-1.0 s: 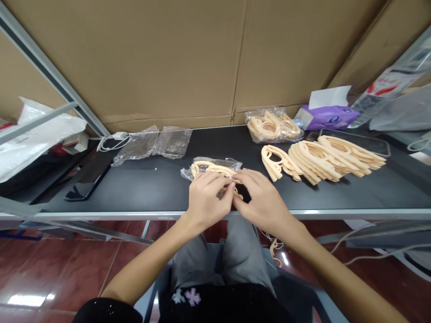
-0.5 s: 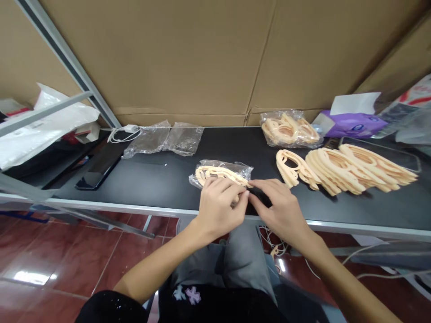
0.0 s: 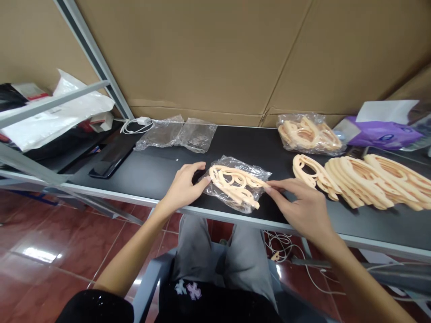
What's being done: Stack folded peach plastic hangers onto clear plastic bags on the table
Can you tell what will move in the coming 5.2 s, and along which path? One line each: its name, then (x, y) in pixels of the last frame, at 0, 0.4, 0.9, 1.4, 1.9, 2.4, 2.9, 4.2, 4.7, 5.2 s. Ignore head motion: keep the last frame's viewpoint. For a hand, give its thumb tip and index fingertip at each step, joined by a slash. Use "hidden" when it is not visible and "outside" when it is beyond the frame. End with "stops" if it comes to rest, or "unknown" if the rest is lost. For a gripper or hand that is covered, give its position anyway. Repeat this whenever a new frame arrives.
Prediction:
folded peach plastic hanger: (312, 175) (312, 175) (310, 171) (306, 173) (304, 175) (286, 184) (285, 191) (288, 201) (293, 201) (291, 203)
left hand: (208, 178)/(209, 167) (211, 180)/(212, 175) (212, 181)/(214, 173) (209, 184)/(220, 183) (211, 185)/(220, 181) (211, 184)/(219, 181) (212, 184)/(219, 182) stops
right hand: (269, 187)/(264, 186) (256, 178)/(254, 178) (296, 174)/(296, 170) (300, 185)/(304, 176) (308, 183)/(313, 171) (305, 195)/(302, 189) (298, 207)/(300, 206) (280, 206)/(295, 210) (290, 208)/(294, 208) (298, 212)/(297, 211)

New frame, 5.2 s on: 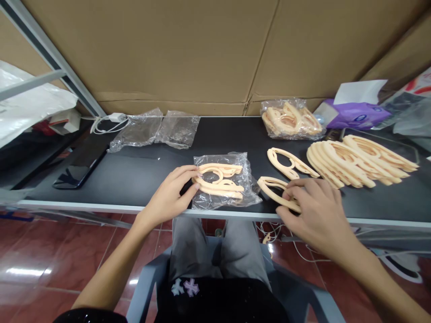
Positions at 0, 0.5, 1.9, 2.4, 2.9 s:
folded peach plastic hanger: (278, 193) (281, 194) (276, 194) (291, 201) (280, 197)
right hand: (285, 201)/(284, 201) (278, 204)/(283, 195) (289, 215)/(293, 195) (327, 210)/(327, 201) (295, 210)/(292, 208)

